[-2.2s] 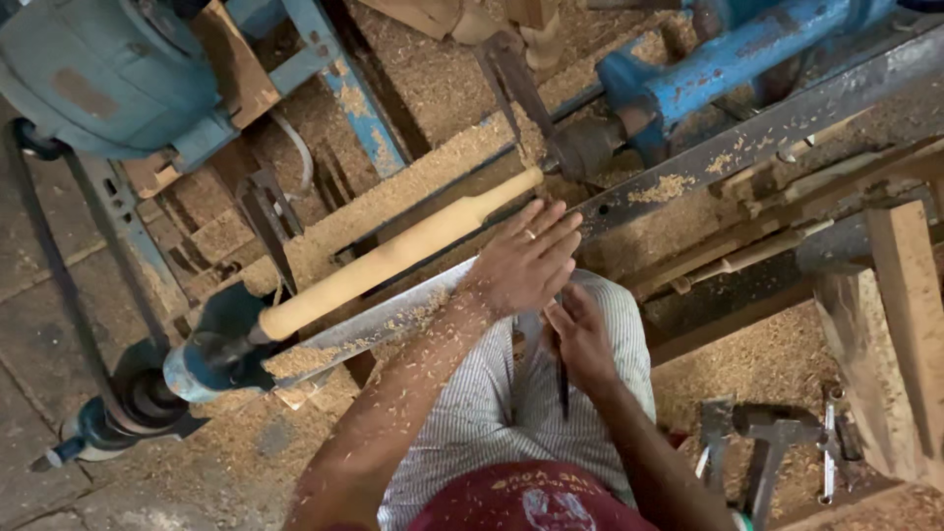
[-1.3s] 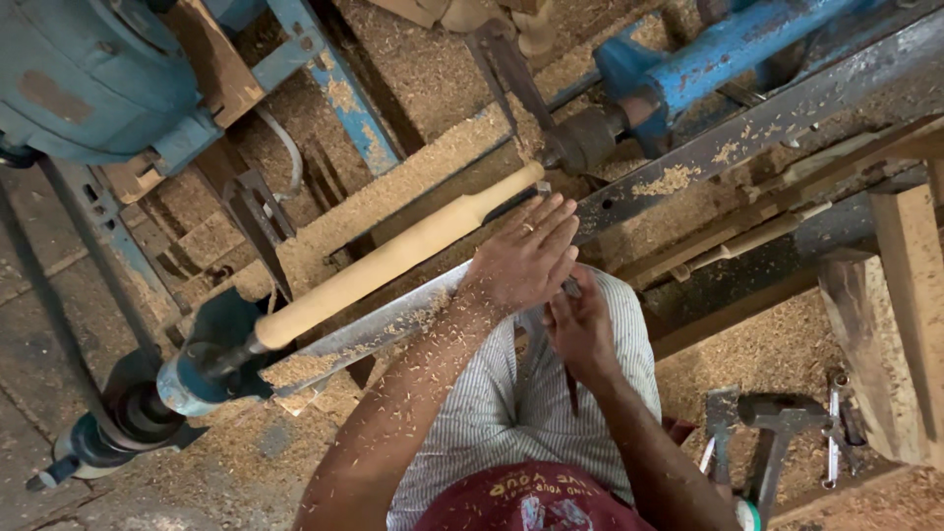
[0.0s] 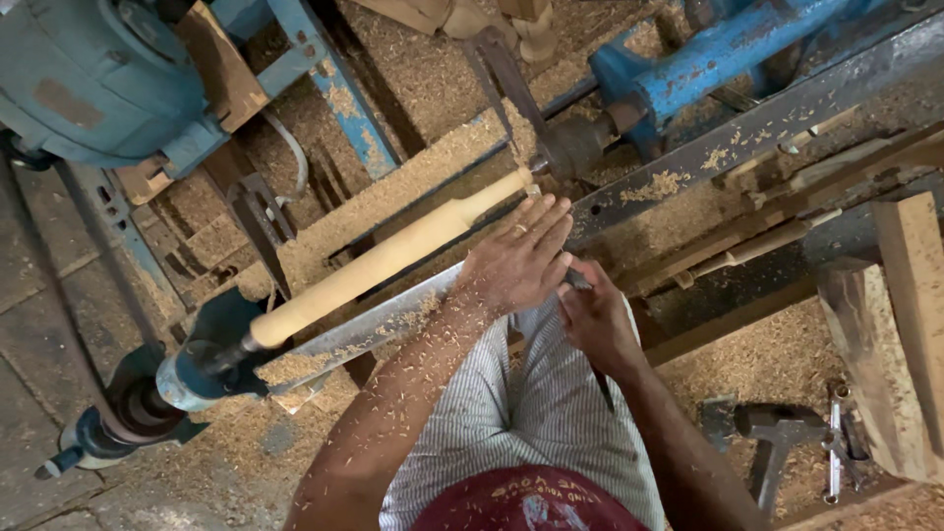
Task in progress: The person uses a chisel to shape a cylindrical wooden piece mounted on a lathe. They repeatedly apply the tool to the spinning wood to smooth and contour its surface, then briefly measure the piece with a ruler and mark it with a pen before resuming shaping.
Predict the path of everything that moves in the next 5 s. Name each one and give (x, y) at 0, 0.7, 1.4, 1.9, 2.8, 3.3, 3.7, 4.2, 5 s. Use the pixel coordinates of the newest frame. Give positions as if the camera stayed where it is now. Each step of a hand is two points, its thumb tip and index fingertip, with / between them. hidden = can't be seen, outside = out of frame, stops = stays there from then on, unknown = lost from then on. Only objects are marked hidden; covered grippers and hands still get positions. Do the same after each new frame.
narrow flat steel chisel: (572, 292) (581, 260) (569, 288) (548, 325) (543, 327) (538, 322) (538, 328) (542, 328) (597, 299)
left hand: (568, 259)/(563, 214) (570, 268)/(573, 212) (569, 279)/(569, 223) (557, 262)/(558, 219) (547, 263)/(551, 228) (536, 259)/(545, 231) (541, 259)/(551, 226) (549, 265)/(556, 225) (559, 274)/(574, 230)
right hand: (561, 287)/(558, 276) (591, 276)/(585, 267) (570, 285)/(561, 291) (550, 281)/(535, 299) (545, 293)/(531, 307) (534, 299)/(518, 301) (539, 292)/(524, 305) (543, 290)/(526, 303) (600, 269)/(574, 296)

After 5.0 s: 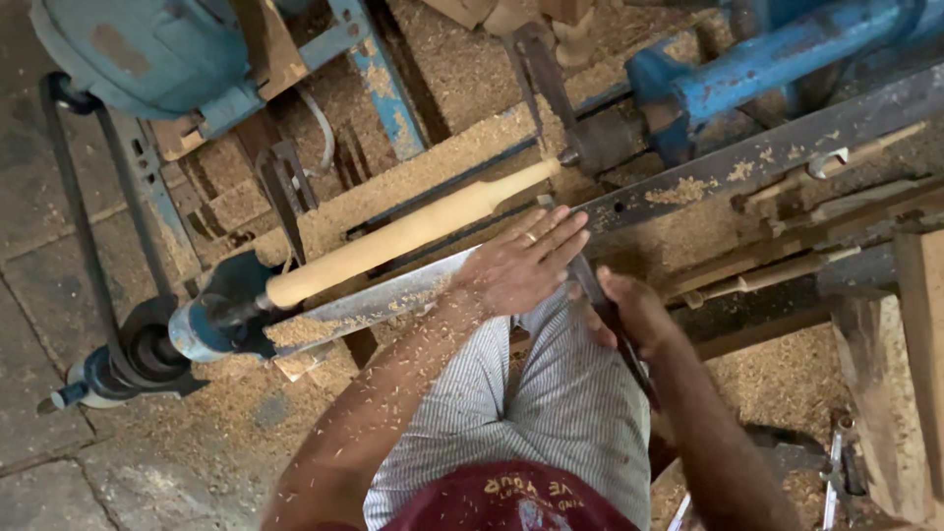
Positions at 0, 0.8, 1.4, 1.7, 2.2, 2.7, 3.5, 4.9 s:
narrow flat steel chisel: (597, 295) (621, 256) (620, 273) (622, 288) (697, 359) (695, 428) (691, 397) (691, 397)
round-nosed steel chisel: hidden hidden hidden hidden hidden (618, 389) (644, 403) (573, 261)
left hand: (562, 272)/(579, 230) (587, 265)/(596, 218) (596, 271)/(583, 233) (606, 276)/(584, 239) (453, 211)/(419, 200) (440, 292)/(406, 242) (631, 394)/(629, 377) (633, 303)/(621, 305)
right hand: (601, 270)/(575, 297) (635, 280)/(623, 251) (634, 287)/(623, 259) (636, 289)/(623, 262) (672, 377)/(690, 351) (645, 427)/(668, 408) (646, 429)/(661, 422) (612, 316)/(616, 296)

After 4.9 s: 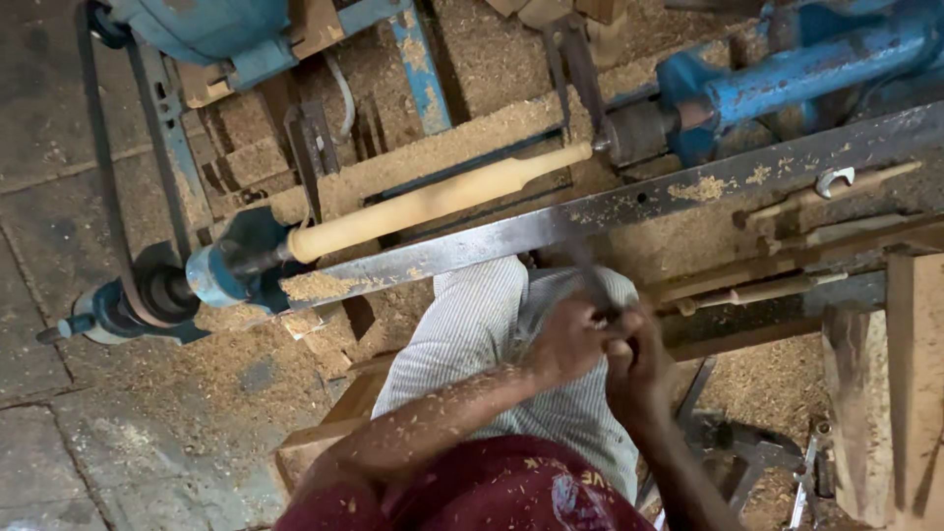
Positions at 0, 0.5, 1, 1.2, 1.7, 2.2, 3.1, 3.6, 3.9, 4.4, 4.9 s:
round-nosed steel chisel: (587, 273) (576, 289) (613, 285) (596, 254) (574, 271) (574, 267) stops
left hand: (641, 322)/(626, 322) (532, 257)/(553, 230) (628, 295)/(615, 267) (614, 313)/(610, 322) (541, 256)/(562, 234) (543, 257)/(560, 231) (537, 256)/(557, 230) (535, 254)/(556, 229) stops
right hand: (617, 332)/(622, 314) (596, 331)/(590, 309) (641, 308)/(646, 278) (609, 331)/(606, 321) (602, 322)/(596, 287) (602, 317)/(597, 280) (599, 316)/(593, 279) stops

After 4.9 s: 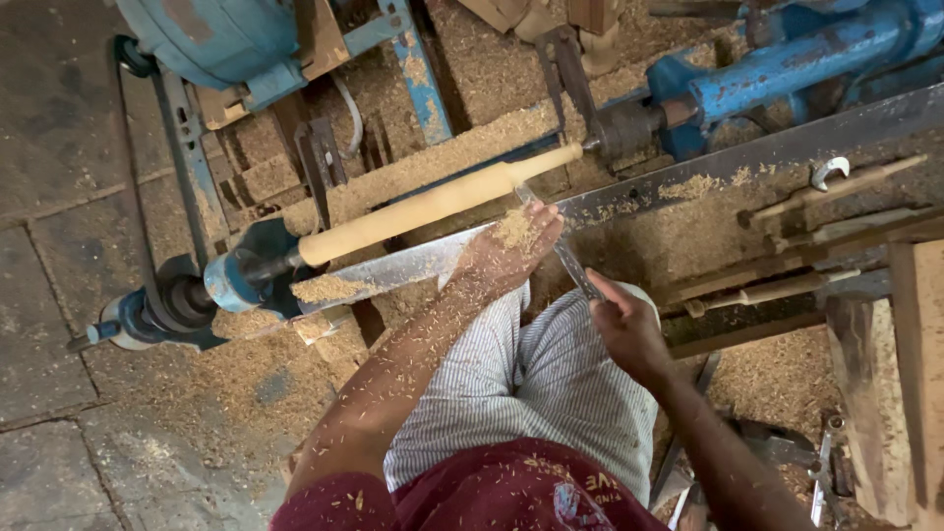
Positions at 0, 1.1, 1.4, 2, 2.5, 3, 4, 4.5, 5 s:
round-nosed steel chisel: (568, 258) (569, 255) (572, 250) (582, 241) (574, 242) (562, 259) (571, 259) (562, 261) (554, 261)
right hand: (595, 304)/(589, 272) (605, 300)/(598, 267) (612, 295)/(602, 262) (623, 274)/(611, 251) (615, 288)/(605, 257) (575, 309)/(577, 275) (594, 305)/(589, 274) (582, 305)/(580, 274) (561, 313)/(567, 279)

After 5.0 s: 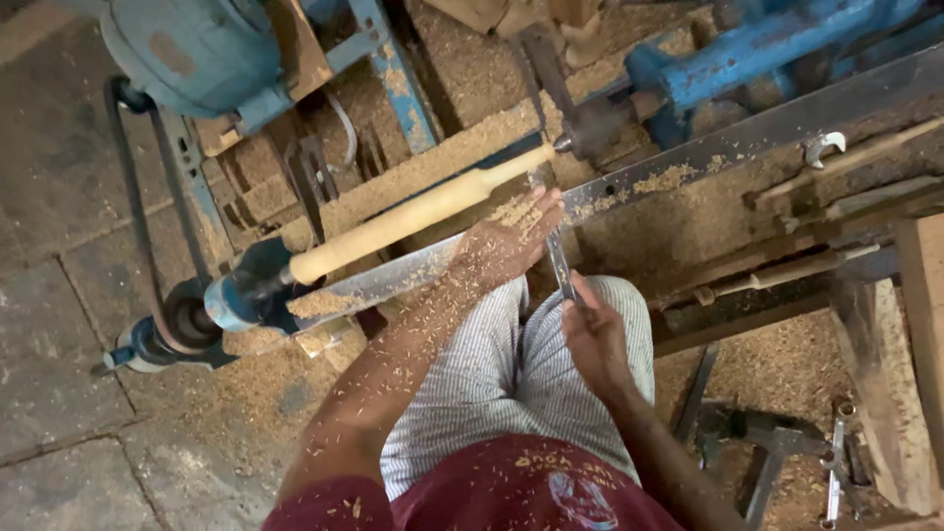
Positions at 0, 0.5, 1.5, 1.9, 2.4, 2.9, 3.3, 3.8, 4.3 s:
round-nosed steel chisel: (558, 255) (551, 258) (557, 256) (575, 249) (585, 242) (586, 239) (588, 234) (587, 229) (578, 239)
left hand: (535, 241)/(559, 206) (530, 248)/(556, 205) (529, 240)/(554, 201) (540, 231)/(556, 199) (543, 234)/(555, 197) (555, 235)/(550, 193) (555, 237)/(547, 190) (558, 234)/(545, 188) (548, 239)/(540, 194)
right hand: (567, 308)/(573, 273) (550, 312)/(560, 277) (558, 308)/(563, 269) (583, 300)/(582, 266) (610, 288)/(604, 254) (622, 281)/(610, 247) (627, 268)/(615, 238) (629, 260)/(614, 232) (613, 276)/(600, 244)

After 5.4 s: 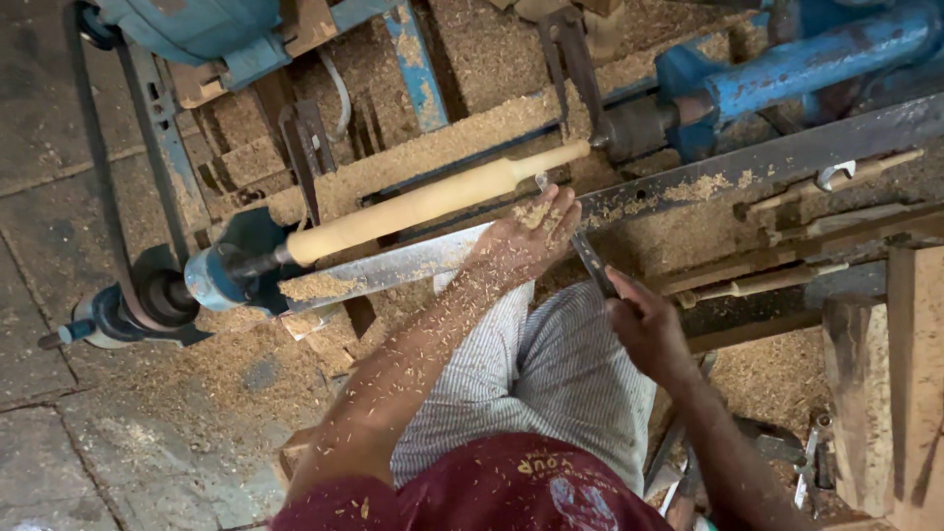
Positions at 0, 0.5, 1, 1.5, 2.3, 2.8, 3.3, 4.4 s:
round-nosed steel chisel: (587, 257) (598, 248) (578, 252) (567, 256) (614, 357) (595, 333) hidden hidden
wide-bladed flat chisel: (704, 429) (704, 429) (704, 429) (704, 429) (704, 429) (664, 418) hidden (521, 170)
left hand: (560, 237)/(571, 205) (566, 239)/(570, 202) (552, 233)/(575, 202) (548, 248)/(579, 202) (487, 78)/(493, 47) (470, 245)/(456, 195) (599, 272)/(625, 229) (484, 218)/(516, 180)
right hand: (613, 308)/(611, 272) (634, 294)/(624, 256) (589, 312)/(588, 275) (567, 313)/(579, 279) (603, 426)/(626, 409) (646, 467)/(653, 473) (536, 332)/(542, 310) (526, 283)/(546, 235)

